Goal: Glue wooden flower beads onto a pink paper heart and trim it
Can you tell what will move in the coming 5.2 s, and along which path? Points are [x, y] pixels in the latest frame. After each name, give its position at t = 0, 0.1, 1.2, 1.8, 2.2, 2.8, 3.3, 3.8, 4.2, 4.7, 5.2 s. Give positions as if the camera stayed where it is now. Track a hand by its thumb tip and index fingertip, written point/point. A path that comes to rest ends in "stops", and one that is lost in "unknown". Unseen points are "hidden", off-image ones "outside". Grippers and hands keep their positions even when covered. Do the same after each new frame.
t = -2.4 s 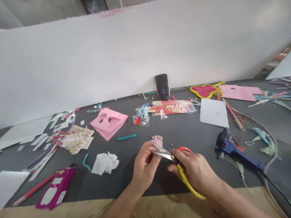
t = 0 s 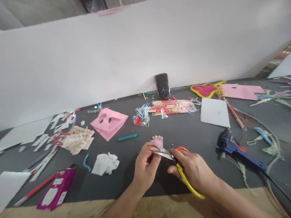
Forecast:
right hand: [168, 166]/[169, 154] [168, 167]/[170, 156] [167, 183]/[168, 151] [166, 177]/[168, 152] [168, 168]/[169, 155] [167, 174]/[169, 151] [168, 170]/[169, 155] [167, 166]/[171, 156] [166, 182]/[169, 151] [166, 179]/[168, 151] [167, 169]/[169, 156]

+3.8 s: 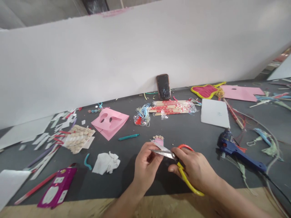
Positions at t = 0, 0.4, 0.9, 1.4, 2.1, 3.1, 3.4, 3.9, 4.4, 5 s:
right hand: [168, 166]/[171, 155] [167, 182]/[170, 151] [167, 179]/[169, 151] [168, 169]/[169, 155] [168, 167]/[171, 155] [167, 174]/[169, 153] [168, 168]/[172, 160] [171, 166]/[176, 163] [167, 174]/[170, 154] [166, 186]/[168, 152]

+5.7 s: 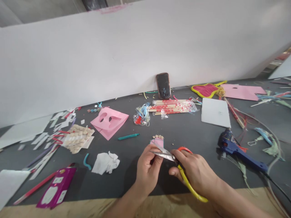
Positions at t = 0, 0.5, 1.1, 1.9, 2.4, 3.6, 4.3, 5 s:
right hand: [168, 170]/[172, 159] [166, 173]/[169, 151] [168, 189]/[168, 151] [168, 169]/[170, 156] [168, 168]/[171, 155] [169, 167]/[175, 162] [166, 186]/[169, 152] [170, 167]/[174, 161]

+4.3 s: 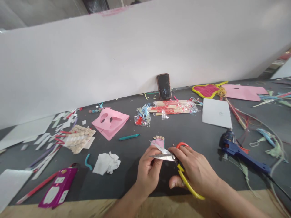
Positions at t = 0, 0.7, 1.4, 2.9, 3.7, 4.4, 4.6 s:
scissors with red and yellow handles: [176, 161] [177, 163] [177, 161] [181, 155] [246, 192] [251, 194] [247, 192]
small thin wooden stick: hidden hidden hidden [162, 152] [192, 148] hidden hidden
left hand: [161, 154]/[165, 162] [162, 154]/[165, 160] [162, 154]/[164, 155] [162, 152]/[163, 155] [194, 150]/[198, 147] [201, 132]/[200, 135] [179, 138]/[178, 142]
right hand: [167, 187]/[169, 153] [170, 168]/[175, 162] [166, 176]/[171, 154] [172, 162]/[175, 152] [241, 194]/[223, 179] [241, 192]/[224, 179] [235, 191]/[221, 178]

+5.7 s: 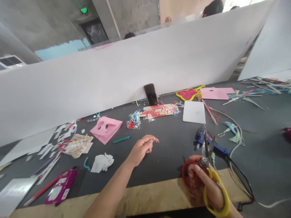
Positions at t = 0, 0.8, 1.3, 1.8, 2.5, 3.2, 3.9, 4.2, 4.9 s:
scissors with red and yellow handles: [206, 165] [158, 145] [158, 150] [157, 150] [157, 151] [157, 151] [157, 150] [156, 149] [158, 152]
small thin wooden stick: [157, 142] [139, 141] hidden hidden hidden hidden hidden hidden hidden
left hand: [153, 138]/[158, 142] [139, 141]/[143, 144] [142, 145]/[145, 146] [142, 145]/[146, 148] [142, 146]/[144, 148] [142, 146]/[145, 148] [142, 145]/[144, 147] [142, 146]/[144, 146] [143, 146]/[145, 149]
right hand: [194, 164]/[191, 158] [153, 151]/[153, 138] [151, 155]/[153, 144] [152, 154]/[153, 145] [151, 154]/[154, 148] [148, 160]/[152, 145] [150, 155]/[154, 146] [148, 160]/[153, 144] [152, 154]/[156, 151]

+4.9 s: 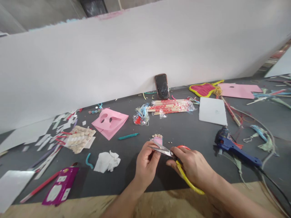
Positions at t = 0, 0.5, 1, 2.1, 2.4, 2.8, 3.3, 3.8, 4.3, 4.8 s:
right hand: [168, 160]/[171, 155] [166, 160]/[169, 148] [164, 165]/[167, 148] [164, 169]/[167, 146] [164, 166]/[167, 149] [166, 161]/[168, 151] [165, 163]/[168, 148] [163, 169]/[167, 147] [167, 162]/[170, 153] [164, 169]/[168, 146]

